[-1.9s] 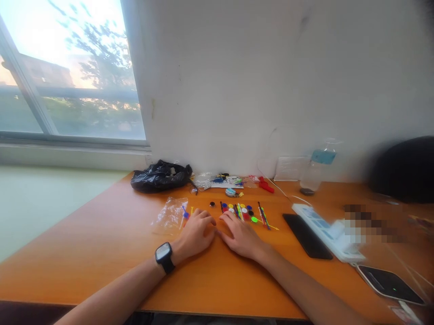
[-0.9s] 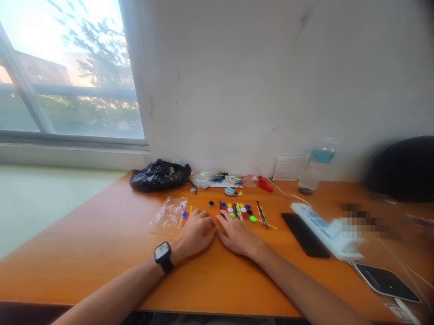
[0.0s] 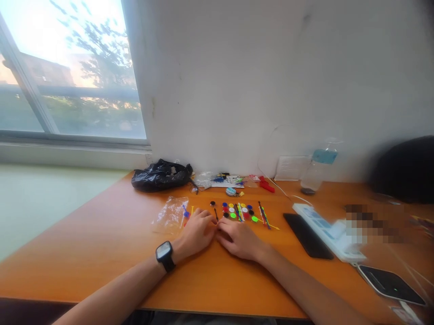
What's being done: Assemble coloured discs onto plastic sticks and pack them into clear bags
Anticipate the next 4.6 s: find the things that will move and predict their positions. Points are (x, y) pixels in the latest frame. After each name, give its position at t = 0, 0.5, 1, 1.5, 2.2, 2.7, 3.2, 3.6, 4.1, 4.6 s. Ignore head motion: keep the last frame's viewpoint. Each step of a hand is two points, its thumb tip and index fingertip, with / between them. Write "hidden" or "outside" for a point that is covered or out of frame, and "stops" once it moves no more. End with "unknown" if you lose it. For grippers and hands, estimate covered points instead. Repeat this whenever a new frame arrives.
black plastic stick: (216, 215) (217, 226) (220, 226) (216, 220) (218, 201) (220, 210) (220, 211) (219, 205) (219, 209) (219, 209)
left hand: (212, 228)/(216, 230) (212, 229)/(213, 235) (213, 226)/(218, 229) (210, 220)/(215, 218) (211, 223)/(214, 211) (212, 227)/(211, 224) stops
right hand: (222, 235)/(219, 234) (223, 236)/(220, 237) (226, 230)/(226, 233) (231, 221)/(226, 225) (222, 220)/(218, 211) (218, 224)/(217, 218) (218, 225)/(219, 221) (218, 224)/(218, 214) (218, 224)/(218, 219) (217, 224)/(218, 221)

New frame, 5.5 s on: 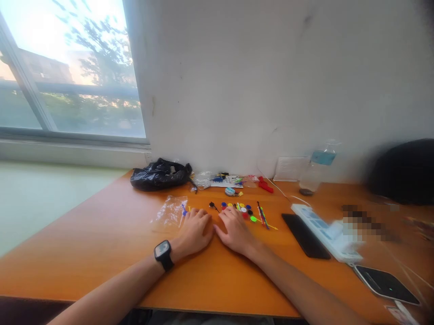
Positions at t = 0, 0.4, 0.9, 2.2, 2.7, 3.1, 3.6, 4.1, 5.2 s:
black plastic stick: (218, 210) (219, 209) (218, 210) (221, 209) (221, 204) (219, 208) (221, 219) stops
black plastic disc: (212, 204) (212, 204) (212, 204) (214, 221) (217, 229) (215, 220) (215, 220) (217, 218) hidden
left hand: (210, 227)/(208, 227) (212, 227)/(208, 227) (211, 227)/(207, 227) (212, 227)/(213, 224) (214, 233)/(218, 231) (217, 224)/(219, 221) (223, 222)/(223, 220) (221, 218)/(220, 219) (220, 218)/(218, 218)
right hand: (216, 225)/(218, 223) (217, 224)/(219, 222) (216, 225)/(218, 223) (228, 218)/(228, 223) (232, 212)/(226, 207) (229, 214)/(226, 212) (225, 221)/(221, 223) stops

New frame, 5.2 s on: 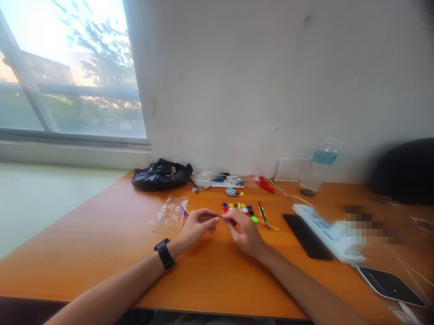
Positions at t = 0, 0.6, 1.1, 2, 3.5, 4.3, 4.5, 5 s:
right hand: (228, 219)/(223, 222) (227, 220)/(223, 224) (226, 221)/(222, 223) (224, 222)/(221, 227) (230, 218)/(225, 217) (225, 221)/(226, 234) (221, 224)/(230, 235) (220, 229)/(224, 233)

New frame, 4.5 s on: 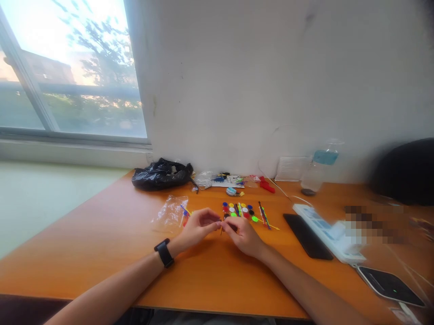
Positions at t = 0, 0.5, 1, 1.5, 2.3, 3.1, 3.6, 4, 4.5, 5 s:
clear plastic bag: (170, 212) (170, 212) (170, 212) (170, 212) (169, 209) (225, 178) (209, 185) (215, 179) (216, 190) (211, 174)
left hand: (225, 224)/(221, 221) (220, 220)/(218, 220) (212, 221)/(215, 216) (195, 208)/(194, 195) (172, 201)/(167, 182) (230, 170)/(227, 148) (221, 164)/(223, 165) (220, 167)/(221, 148) (227, 170)/(220, 176) (217, 155)/(214, 155)
right hand: (222, 224)/(230, 235) (221, 229)/(224, 233) (225, 229)/(232, 234) (221, 233)/(226, 237) (221, 232)/(224, 235) unknown

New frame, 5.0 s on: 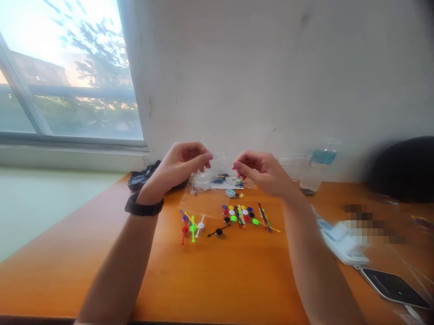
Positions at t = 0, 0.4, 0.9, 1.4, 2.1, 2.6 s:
clear plastic bag: (212, 184) (215, 211) (215, 189) (216, 188) (215, 185) (216, 184)
left hand: (216, 159)/(213, 158) (215, 195)/(215, 196) (198, 185)/(192, 188) (210, 196)/(209, 195) (208, 183)/(211, 184) (213, 184)/(218, 185)
right hand: (235, 164)/(237, 173) (222, 199)/(226, 200) (228, 183)/(225, 182) (223, 193)/(217, 184) (225, 180)/(220, 173) (226, 183)/(215, 181)

